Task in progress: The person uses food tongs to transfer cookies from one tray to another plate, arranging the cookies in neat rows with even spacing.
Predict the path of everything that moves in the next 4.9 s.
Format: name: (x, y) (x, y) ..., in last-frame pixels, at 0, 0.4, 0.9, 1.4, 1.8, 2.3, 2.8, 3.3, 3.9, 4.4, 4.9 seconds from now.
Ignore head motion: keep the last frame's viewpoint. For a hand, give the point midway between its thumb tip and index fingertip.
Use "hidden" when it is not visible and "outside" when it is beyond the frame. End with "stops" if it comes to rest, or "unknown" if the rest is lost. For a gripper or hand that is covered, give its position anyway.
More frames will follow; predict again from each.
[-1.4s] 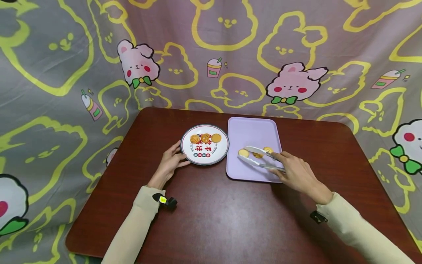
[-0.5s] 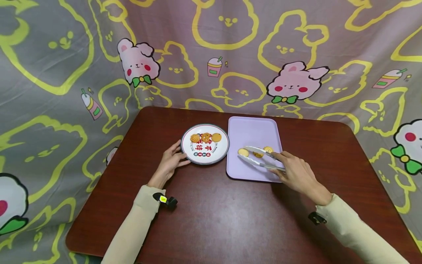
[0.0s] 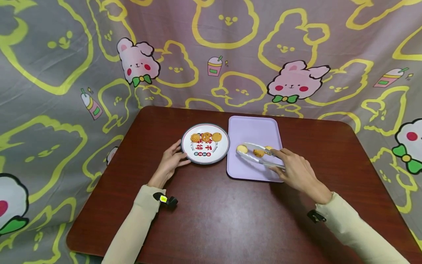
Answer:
metal food tongs: (261, 157) (257, 155) (244, 153) (230, 153) (223, 153) (217, 152) (211, 150) (209, 150) (211, 150) (222, 145) (236, 147)
plain pale yellow cookie: (242, 150) (238, 147) (224, 148) (211, 149) (205, 149) (200, 148) (193, 147) stops
right hand: (270, 160) (265, 158) (251, 157) (236, 156) (230, 156) (224, 155) (217, 151) (216, 151) (219, 151) (231, 149) (244, 151)

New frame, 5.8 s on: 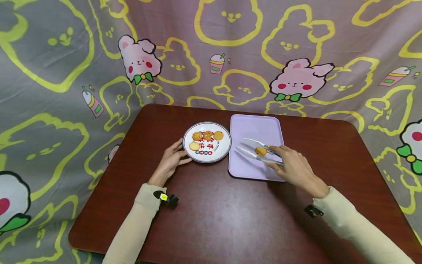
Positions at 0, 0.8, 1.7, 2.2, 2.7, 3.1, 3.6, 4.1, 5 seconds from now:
metal food tongs: (260, 153) (269, 153) (276, 158) (279, 160) (280, 161) (280, 161) (279, 161) (275, 159) (258, 154)
round golden brown cookie: (260, 151) (260, 151) (260, 151) (260, 151) (261, 152) (261, 151) (260, 151) (256, 150) (238, 146)
right hand: (268, 156) (278, 157) (285, 162) (289, 165) (291, 165) (290, 166) (289, 166) (285, 164) (267, 158)

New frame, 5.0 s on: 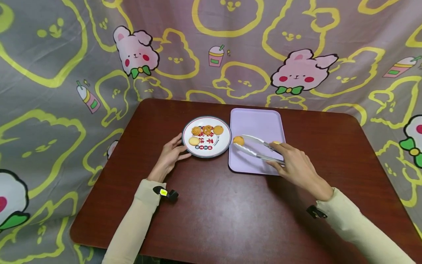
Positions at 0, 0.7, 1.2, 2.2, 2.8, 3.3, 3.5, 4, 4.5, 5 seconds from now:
metal food tongs: (258, 150) (239, 148) (231, 147) (222, 145) (223, 145) (229, 144) (236, 145) (253, 150) (266, 151) (277, 151)
round golden brown cookie: (239, 141) (221, 141) (212, 139) (204, 141) stops
right hand: (268, 153) (249, 151) (239, 149) (228, 147) (229, 148) (237, 148) (244, 149) (261, 153) (275, 156) (285, 155)

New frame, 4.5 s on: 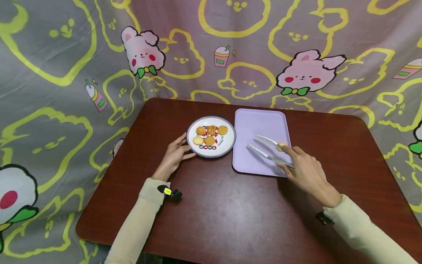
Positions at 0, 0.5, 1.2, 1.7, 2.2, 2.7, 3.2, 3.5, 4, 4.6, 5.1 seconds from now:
metal food tongs: (271, 152) (281, 152) (291, 151) (294, 154) (293, 156) (294, 158) (294, 159) (296, 160) (295, 158) (291, 155) (277, 150)
patterned yellow cookie: (281, 147) (281, 147) (281, 147) (281, 147) (279, 149) (279, 148) (279, 149) (279, 148) (278, 147) (274, 143) (260, 140)
right hand: (280, 157) (290, 156) (302, 157) (303, 160) (302, 161) (305, 164) (304, 165) (306, 167) (305, 165) (301, 160) (287, 155)

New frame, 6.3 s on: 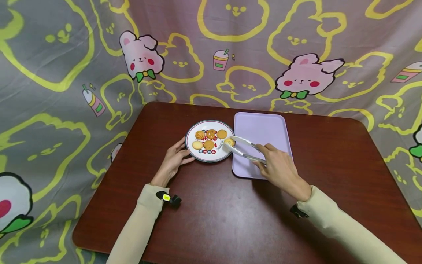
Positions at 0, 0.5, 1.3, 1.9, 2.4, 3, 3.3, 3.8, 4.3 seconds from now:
metal food tongs: (246, 150) (239, 149) (237, 148) (258, 151) (278, 148) (304, 148) (314, 149) (319, 151) (322, 151)
patterned yellow cookie: (229, 142) (222, 144) stops
right hand: (254, 155) (247, 153) (245, 153) (265, 156) (287, 155) (314, 156) (323, 157) (327, 159) (326, 163)

